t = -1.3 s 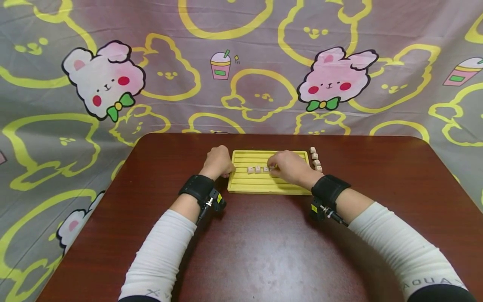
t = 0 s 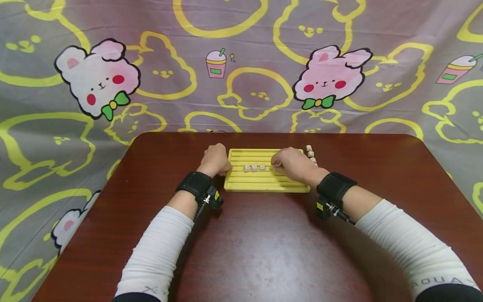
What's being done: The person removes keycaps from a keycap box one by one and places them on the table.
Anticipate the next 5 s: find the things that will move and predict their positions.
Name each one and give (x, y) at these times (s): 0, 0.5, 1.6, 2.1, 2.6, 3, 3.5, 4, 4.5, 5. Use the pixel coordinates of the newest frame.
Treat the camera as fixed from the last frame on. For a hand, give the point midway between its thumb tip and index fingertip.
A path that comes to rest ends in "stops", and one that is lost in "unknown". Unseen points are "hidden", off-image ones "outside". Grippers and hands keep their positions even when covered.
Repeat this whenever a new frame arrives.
beige keycap: (276, 166) (279, 167) (295, 175) (303, 178) (306, 182) (309, 184) (312, 187) (316, 192) (320, 197) (324, 201)
right hand: (263, 169) (264, 171) (279, 177) (286, 180) (292, 183) (294, 185) (297, 187) (300, 193) (303, 196) (308, 200)

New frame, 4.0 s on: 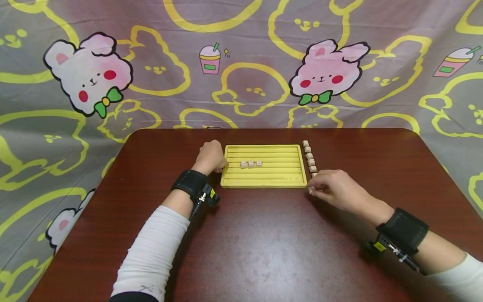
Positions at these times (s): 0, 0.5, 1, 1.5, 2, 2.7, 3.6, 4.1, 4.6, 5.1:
beige keycap: (312, 189) (316, 194) (320, 197) (322, 200) stops
right hand: (296, 190) (299, 193) (304, 197) (307, 199) (305, 200) (305, 201) (308, 198) (301, 187) (277, 180) (260, 170)

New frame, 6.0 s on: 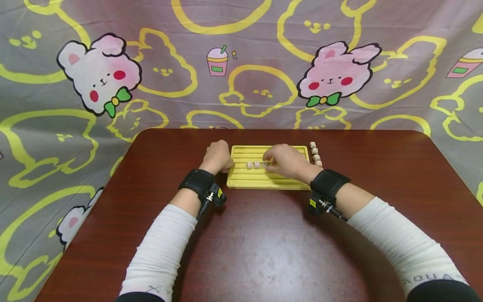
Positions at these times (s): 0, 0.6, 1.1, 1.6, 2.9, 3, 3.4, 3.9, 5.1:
beige keycap: (265, 164) (265, 164) (264, 164) (268, 165) (276, 169) (278, 170) (284, 172) (289, 177) (305, 196)
right hand: (253, 165) (252, 165) (253, 166) (255, 165) (263, 170) (264, 170) (270, 174) (275, 178) (291, 196)

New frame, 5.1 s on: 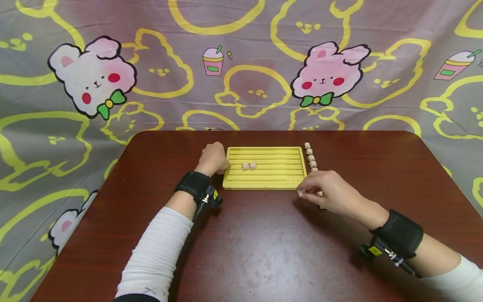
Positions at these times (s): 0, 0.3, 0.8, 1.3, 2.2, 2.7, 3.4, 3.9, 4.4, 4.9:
beige keycap: (300, 193) (304, 198) (311, 203) (318, 208) (323, 215) (325, 217) stops
right hand: (286, 193) (289, 197) (295, 202) (302, 206) (307, 212) (308, 214) stops

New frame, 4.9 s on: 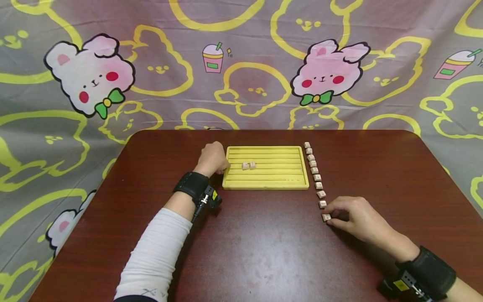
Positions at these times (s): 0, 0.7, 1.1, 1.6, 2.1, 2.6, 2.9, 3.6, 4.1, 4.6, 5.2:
right hand: (311, 214) (314, 212) (304, 206) (282, 196) (264, 186) (253, 175) (249, 171) (241, 166) (239, 165) (240, 166) (243, 165)

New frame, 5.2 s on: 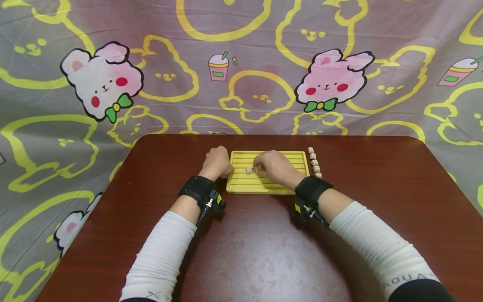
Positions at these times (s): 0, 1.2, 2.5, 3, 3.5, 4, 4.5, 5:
beige keycap: (257, 169) (269, 172) (294, 186) (300, 193) (306, 201) (311, 209) (320, 216) (324, 225)
right hand: (247, 170) (255, 174) (280, 188) (285, 195) (291, 203) (296, 209) (303, 216) (307, 224)

